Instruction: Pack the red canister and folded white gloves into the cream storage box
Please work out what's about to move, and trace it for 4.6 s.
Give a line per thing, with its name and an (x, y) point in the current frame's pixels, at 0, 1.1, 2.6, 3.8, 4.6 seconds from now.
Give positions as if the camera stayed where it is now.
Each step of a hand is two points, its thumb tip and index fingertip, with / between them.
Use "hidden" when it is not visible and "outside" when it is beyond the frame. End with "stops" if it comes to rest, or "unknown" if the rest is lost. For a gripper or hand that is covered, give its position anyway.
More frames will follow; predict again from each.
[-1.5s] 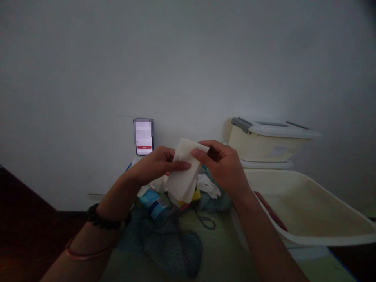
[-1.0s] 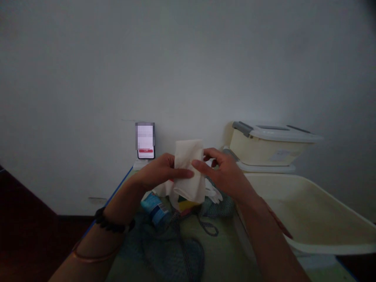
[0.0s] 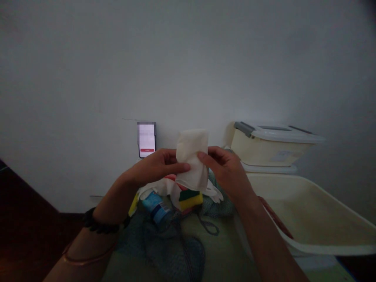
folded white glove: (192, 160) (192, 161) (272, 176) (224, 202) (223, 209)
open cream storage box: (304, 219) (304, 219) (330, 222) (224, 224) (223, 228)
red canister: (277, 219) (277, 219) (286, 227) (192, 215) (195, 221)
left hand: (191, 168)/(194, 167) (195, 163)/(195, 156) (270, 197)/(249, 189) (181, 194)/(169, 178) (184, 200)/(176, 186)
right hand: (197, 155)/(196, 156) (194, 158)/(193, 160) (266, 167)/(260, 167) (217, 193)/(212, 191) (217, 197)/(226, 200)

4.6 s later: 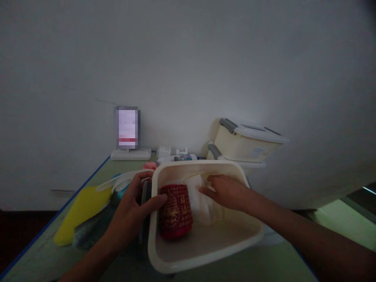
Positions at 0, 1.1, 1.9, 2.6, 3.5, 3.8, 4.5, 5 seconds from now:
folded white glove: (202, 200) (199, 196) (197, 201) (197, 203) (193, 202) (198, 205) (197, 199) hidden
open cream storage box: (204, 215) (203, 214) (204, 215) (203, 214) (202, 214) (202, 214) (204, 214) (251, 201)
red canister: (175, 211) (176, 211) (176, 211) (176, 211) (176, 210) (176, 210) (177, 211) (231, 209)
left hand: (165, 191)/(157, 177) (166, 190)/(158, 177) (167, 191)/(158, 177) (166, 191)/(158, 177) (166, 191)/(158, 178) (166, 191)/(158, 177) (165, 191)/(157, 175) (215, 182)/(204, 165)
right hand: (198, 189)/(206, 192) (209, 210)/(211, 211) (207, 219)/(205, 223) (205, 205)/(201, 197) (196, 223)/(195, 216) (200, 203)/(193, 198) (201, 220)/(192, 190) (245, 188)/(243, 186)

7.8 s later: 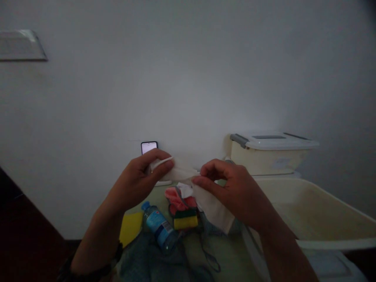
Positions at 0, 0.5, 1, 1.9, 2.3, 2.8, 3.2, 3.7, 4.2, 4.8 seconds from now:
white latex glove: (203, 192) (188, 197) (173, 183) (192, 209) (190, 206) (195, 211) (193, 204) stops
left hand: (172, 163)/(172, 166) (173, 160)/(173, 165) (162, 150)/(162, 159) (196, 193)/(191, 184) (191, 177)/(184, 190) (196, 192)/(194, 184) (186, 173)/(186, 181) (191, 184)/(192, 176) (191, 186)/(193, 176) (189, 175)/(183, 172)
right hand: (194, 178)/(199, 183) (201, 180)/(204, 182) (205, 183)/(201, 186) (187, 191)/(193, 179) (190, 186)/(195, 185) (195, 184)/(195, 183) (199, 179)/(201, 178) (200, 178)/(202, 174) (203, 177)/(205, 175) (201, 176)/(208, 178)

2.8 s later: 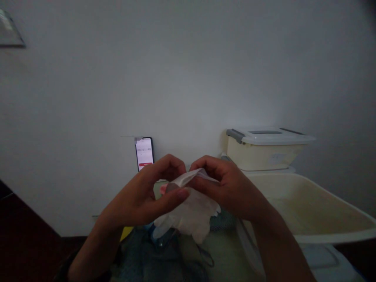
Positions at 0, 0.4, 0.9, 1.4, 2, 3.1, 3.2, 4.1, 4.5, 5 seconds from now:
white latex glove: (189, 208) (186, 201) (186, 201) (187, 203) (185, 203) (183, 202) (182, 200) (184, 221) (180, 211) (186, 213)
left hand: (187, 189)/(186, 180) (178, 169)/(178, 177) (184, 180)/(184, 172) (183, 183)/(185, 173) (181, 172)/(175, 168) (172, 166)/(170, 179) (173, 165)/(172, 177) (176, 191)/(166, 193) (170, 167)/(164, 187) (179, 180)/(172, 186)
right hand: (187, 181)/(188, 179) (191, 175)/(194, 174) (193, 175)/(195, 170) (195, 174)/(197, 171) (193, 172)/(201, 174) (202, 161)/(199, 172) (203, 161)/(199, 173) (195, 179)/(195, 196) (201, 165)/(202, 180) (196, 165)/(200, 185)

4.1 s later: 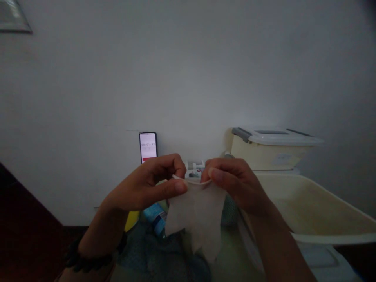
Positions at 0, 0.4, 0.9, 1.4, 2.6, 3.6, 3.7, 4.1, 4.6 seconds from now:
white latex glove: (196, 214) (191, 205) (195, 207) (195, 206) (190, 206) (203, 206) (194, 199) (195, 201) (203, 194)
left hand: (188, 184)/(176, 186) (181, 160)/(173, 180) (189, 174)/(181, 180) (187, 172)/(188, 177) (188, 175)/(186, 172) (193, 176)/(174, 172) (190, 169)/(171, 164) (192, 165)/(184, 148) (194, 163)/(193, 164)
right hand: (207, 174)/(205, 190) (213, 160)/(212, 175) (208, 160)/(209, 180) (200, 177)/(201, 177) (205, 178)/(198, 172) (214, 164)/(220, 177) (213, 163)/(218, 174) (203, 165)/(213, 159) (211, 158)/(219, 143)

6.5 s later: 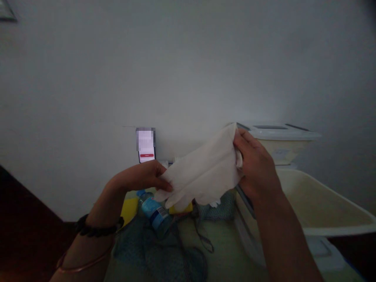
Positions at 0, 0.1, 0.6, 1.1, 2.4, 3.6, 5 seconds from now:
white latex glove: (201, 172) (201, 173) (200, 190) (191, 189) (195, 193) (196, 200) (187, 187)
left hand: (172, 191)/(170, 193) (173, 188)/(169, 193) (187, 182)/(193, 170) (182, 166)/(182, 167) (167, 173)/(160, 182) (180, 168)/(177, 180) (183, 154)/(173, 150)
right hand: (231, 130)/(228, 138) (231, 130)/(228, 138) (192, 162)/(193, 168) (197, 179)/(197, 180) (227, 163)/(227, 172) (217, 155)/(214, 171) (197, 155)/(203, 151)

